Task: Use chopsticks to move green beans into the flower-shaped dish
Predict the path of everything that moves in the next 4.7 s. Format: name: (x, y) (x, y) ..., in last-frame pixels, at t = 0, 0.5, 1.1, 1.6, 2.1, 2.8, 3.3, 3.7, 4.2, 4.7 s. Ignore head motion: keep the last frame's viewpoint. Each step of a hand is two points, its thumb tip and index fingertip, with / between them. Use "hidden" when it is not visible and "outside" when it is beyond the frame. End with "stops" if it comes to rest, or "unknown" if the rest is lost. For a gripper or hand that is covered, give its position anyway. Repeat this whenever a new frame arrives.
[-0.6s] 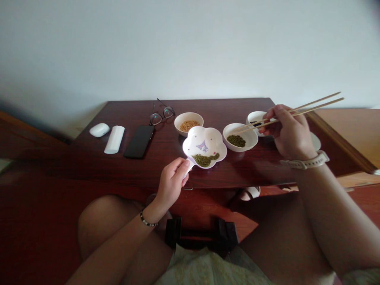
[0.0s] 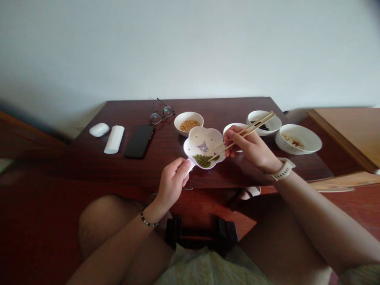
pair of wooden chopsticks: (242, 135) (239, 135) (229, 137) stops
right hand: (226, 131)/(226, 142) (223, 131)/(224, 142) (217, 132)/(217, 145) (214, 135)/(214, 148) (213, 136)/(214, 148) (212, 137)/(213, 149) (209, 141)/(211, 152) stops

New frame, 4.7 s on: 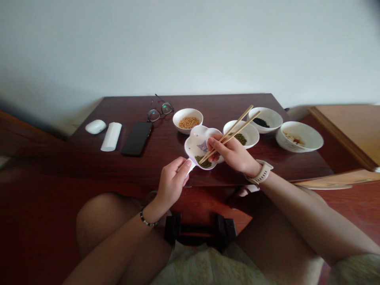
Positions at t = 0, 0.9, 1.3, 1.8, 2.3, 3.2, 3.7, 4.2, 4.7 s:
left hand: (192, 162)/(188, 175) (193, 164)/(188, 177) (193, 164)/(188, 177) (195, 165)/(189, 178) (195, 165)/(189, 179) stops
right hand: (209, 139)/(211, 151) (207, 142)/(210, 154) (207, 143)/(210, 154) (206, 145)/(209, 154) (205, 146)/(209, 155) (204, 148)/(209, 156) stops

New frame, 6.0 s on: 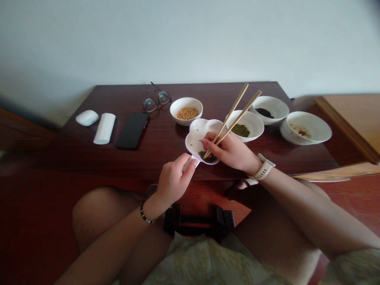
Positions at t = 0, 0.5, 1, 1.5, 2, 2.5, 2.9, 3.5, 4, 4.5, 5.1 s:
pair of wooden chopsticks: (228, 124) (223, 124) (221, 125) (221, 125) (220, 125) (220, 125) (217, 126) (215, 124) (212, 124) (210, 120) (207, 121)
right hand: (203, 142)/(208, 151) (200, 148)/(207, 154) stops

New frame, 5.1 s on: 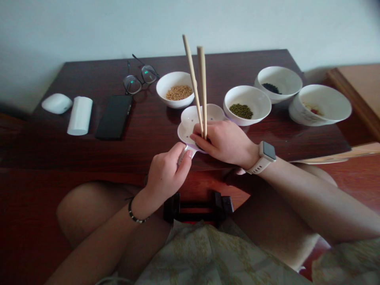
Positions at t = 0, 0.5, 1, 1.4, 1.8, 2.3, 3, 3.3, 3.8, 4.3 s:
pair of wooden chopsticks: (201, 100) (199, 97) (197, 98) (196, 97) (194, 94) (193, 98) (195, 101) (194, 101) (195, 97) (193, 96)

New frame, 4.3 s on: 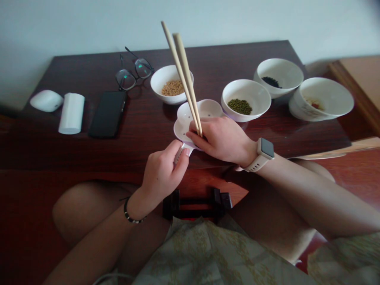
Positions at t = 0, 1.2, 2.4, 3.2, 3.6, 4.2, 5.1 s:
pair of wooden chopsticks: (189, 91) (187, 89) (188, 93) (185, 96) stops

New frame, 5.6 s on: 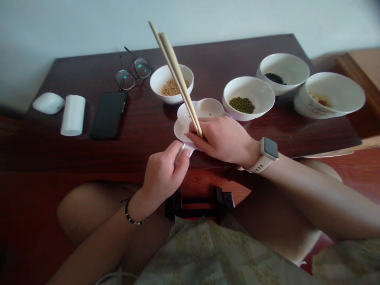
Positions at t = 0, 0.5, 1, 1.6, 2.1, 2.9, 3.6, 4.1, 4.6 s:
pair of wooden chopsticks: (183, 90) (183, 95) (185, 99) (185, 100) (185, 100) (182, 96) (181, 87) (184, 90) (188, 97)

